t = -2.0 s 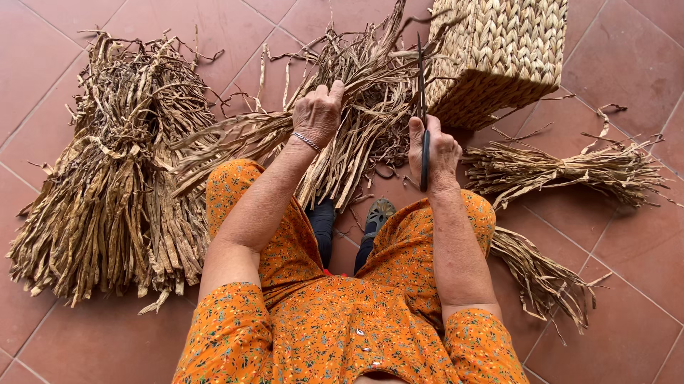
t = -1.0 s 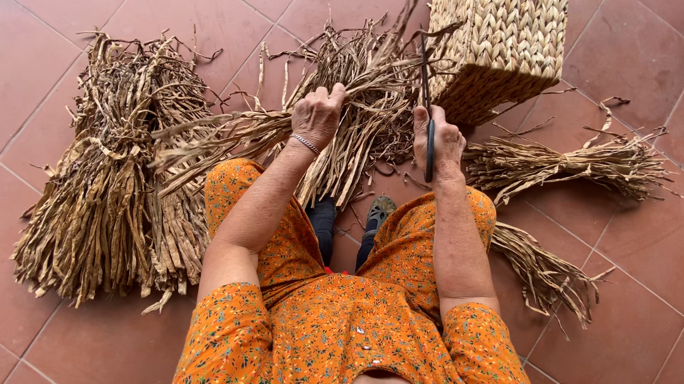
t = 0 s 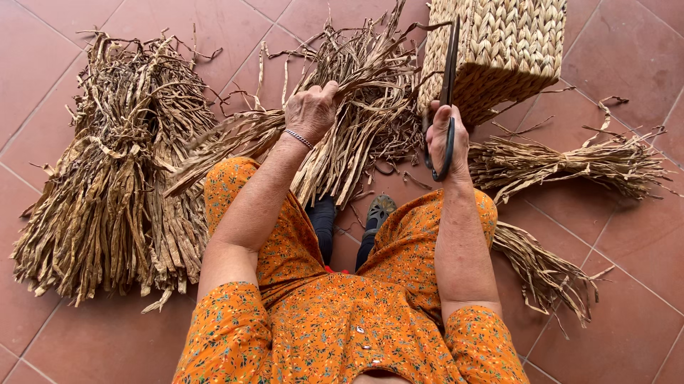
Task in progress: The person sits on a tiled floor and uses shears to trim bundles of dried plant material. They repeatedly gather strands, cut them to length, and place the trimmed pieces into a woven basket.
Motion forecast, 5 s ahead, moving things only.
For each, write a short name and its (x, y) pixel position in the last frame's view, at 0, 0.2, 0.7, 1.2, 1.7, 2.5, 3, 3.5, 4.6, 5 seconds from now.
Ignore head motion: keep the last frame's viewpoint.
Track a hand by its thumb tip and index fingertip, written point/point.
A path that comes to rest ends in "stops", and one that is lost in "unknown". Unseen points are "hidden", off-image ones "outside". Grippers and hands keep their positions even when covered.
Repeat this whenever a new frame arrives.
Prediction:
black-handled metal shears: (446, 101) (431, 108) (453, 100) (449, 108) (453, 110) (427, 119) (433, 113) (475, 97) (405, 112) (496, 46)
bunch of dried plant strands: (303, 115) (303, 113) (307, 115) (307, 94) (310, 102) (307, 94) (312, 100) (314, 91) (315, 86) (316, 79)
left hand: (336, 91)/(330, 93) (330, 90)/(328, 90) (345, 98)/(338, 93) (318, 94)/(324, 97) (313, 102)/(314, 115) (318, 101)/(321, 100) (329, 108)/(331, 106) (326, 77)/(330, 97) (331, 74)/(333, 93) (340, 85)/(331, 70)
right hand: (444, 108)/(428, 107) (428, 117)/(430, 103) (455, 111)/(434, 110) (482, 116)/(433, 106) (478, 117)/(436, 118) (434, 137)/(423, 109) (432, 126)/(425, 115) (470, 107)/(452, 99) (396, 126)/(395, 117) (483, 68)/(508, 47)

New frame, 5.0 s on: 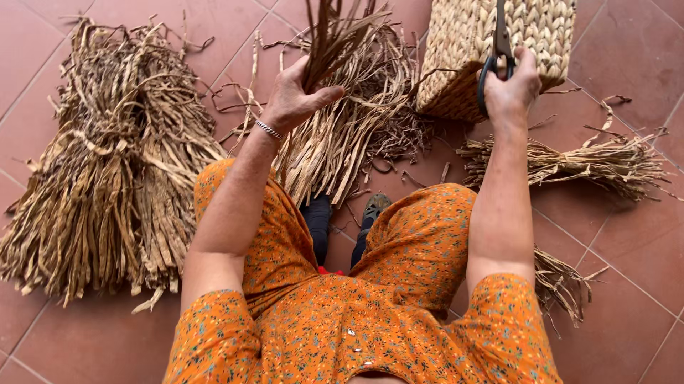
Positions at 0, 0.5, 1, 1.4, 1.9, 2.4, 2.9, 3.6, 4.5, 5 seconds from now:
black-handled metal shears: (500, 45) (511, 20) (522, 44) stops
bunch of dried plant strands: (312, 81) (340, 33) (408, 78) (475, 134) (655, 290) (575, 254) (534, 279) stops
bunch of dried plant strands: hidden hidden hidden hidden hidden hidden hidden (329, 107) (393, 87) (418, 68)
left hand: (337, 88)/(328, 71) (325, 50)/(328, 46) (348, 12)/(353, 22) (378, 40)/(377, 45) (422, 108)/(417, 83) (375, 106)/(369, 86) (307, 94)/(296, 87) (333, 121)/(325, 117) (379, 141)/(370, 124) (394, 135)/(388, 123)
right hand: (486, 69)/(514, 48) (504, 30)/(517, 16) (378, 136)/(394, 90) (421, 169)/(429, 160) (568, 260)/(546, 261) (508, 233)/(488, 243) (489, 227)/(458, 237) (432, 178)/(426, 182) (372, 85)/(373, 82) (428, 7)/(426, 9)

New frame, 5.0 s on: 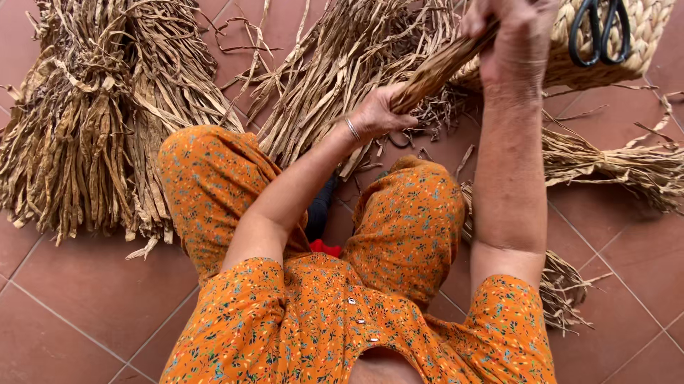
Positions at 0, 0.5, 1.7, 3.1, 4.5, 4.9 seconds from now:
bunch of dried plant strands: (462, 51) (377, 64) (350, 21) (361, 30) (334, 24) (336, 29)
left hand: (417, 122)/(412, 106) (402, 53)/(407, 56) (394, 20)/(393, 21) (380, 28)/outside outside outside
right hand: outside (517, 50)/(529, 13) (391, 119)/(449, 61) (421, 98)/(422, 99) (392, 125)/(407, 121) (409, 116)/(414, 120)

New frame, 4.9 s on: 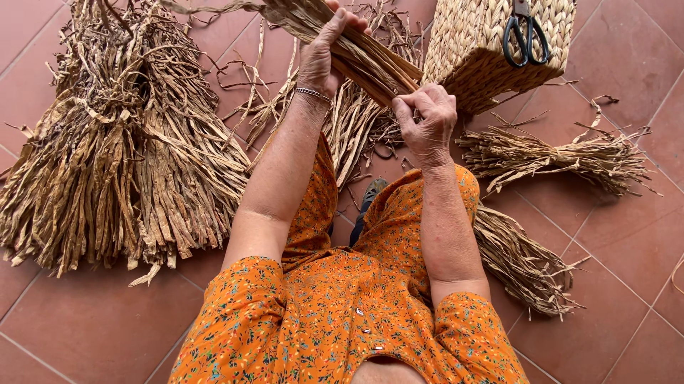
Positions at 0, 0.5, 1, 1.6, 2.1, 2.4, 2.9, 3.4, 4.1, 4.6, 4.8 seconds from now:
bunch of dried plant strands: (333, 37) (359, 43) (349, 34) (322, 45) (313, 55) (317, 56) (400, 73) (390, 88) (339, 64) (309, 65) (310, 67)
left hand: (340, 16)/(339, 7) (382, 37)/(376, 24) (383, 36)/(382, 35) (334, 18)/(333, 16) (302, 1)/(307, 7) outside (280, 12)/(289, 19) (361, 84)/(374, 82) (362, 64)/(340, 50) (305, 9)/(303, 10) (301, 1)/(298, 4)
right hand: (396, 100)/(401, 103) (472, 79)/(444, 51) (375, 101)/(423, 48) (387, 131)/(390, 127) (356, 169)/(363, 159) (353, 170)/(356, 164) (387, 151)/(392, 152) (369, 135)/(362, 130) (343, 153)/(351, 147) (343, 161)/(355, 161) (342, 163)/(353, 161)

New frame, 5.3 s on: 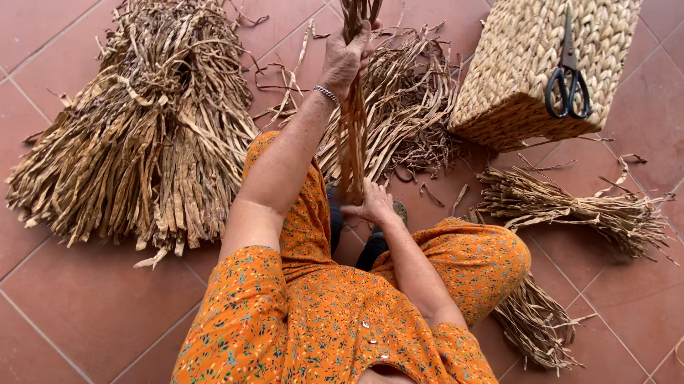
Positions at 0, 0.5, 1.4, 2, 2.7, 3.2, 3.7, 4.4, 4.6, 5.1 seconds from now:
black-handled metal shears: (569, 63) (577, 66) (554, 83) (414, 141) (445, 131) (498, 133) (518, 130) (515, 136) (511, 134) (512, 141)
bunch of dried plant strands: (354, 85) (375, 77) (377, 83) (371, 100) (381, 98) (399, 106) (395, 111) (396, 113) (394, 110) (390, 109)
left hand: (366, 26)/(377, 28) (404, 65)/(402, 56) (405, 66)/(403, 64) (399, 77)/(395, 65) (406, 90)/(402, 71) (419, 113)/(406, 102) (400, 116)/(397, 100) (396, 118)/(396, 104) (391, 117)/(393, 102) (386, 111)/(388, 97)
right hand: (343, 208)/(362, 178) (563, 94)/(570, 84) (515, 104)/(528, 95) (422, 160)/(396, 134) (421, 147)/(445, 125) (476, 143)/(472, 127) (479, 136)/(523, 119) (495, 141)/(488, 131) (492, 141)/(480, 131) (493, 150)/(492, 128)

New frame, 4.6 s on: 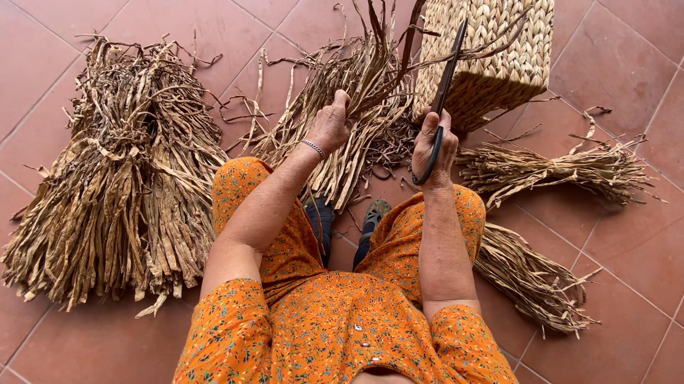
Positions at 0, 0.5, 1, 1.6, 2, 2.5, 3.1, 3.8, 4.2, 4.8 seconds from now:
black-handled metal shears: (440, 102) (442, 109) (414, 114) (444, 109) (479, 129) (416, 131) (427, 120) (394, 114) (390, 121) (431, 123)
bunch of dried plant strands: (348, 110) (345, 110) (345, 111) (346, 112) (335, 108) (327, 104) (330, 108) (342, 119) (342, 117) (324, 121)
left hand: (348, 117)/(345, 103) (342, 113)/(340, 99) (335, 112)/(339, 100) (338, 114)/(341, 104) (325, 112)/(328, 100) (316, 107)/(320, 90) (320, 110)/(324, 87) (349, 114)/(348, 97) (347, 114)/(347, 99) (342, 135)/(346, 128)
right hand: (433, 115)/(426, 110) (436, 122)/(434, 104) (411, 127)/(415, 113) (432, 128)/(428, 114) (475, 148)/(471, 116) (415, 143)/(412, 127) (437, 138)/(403, 124) (440, 120)/(373, 123) (419, 127)/(372, 135) (452, 134)/(419, 124)

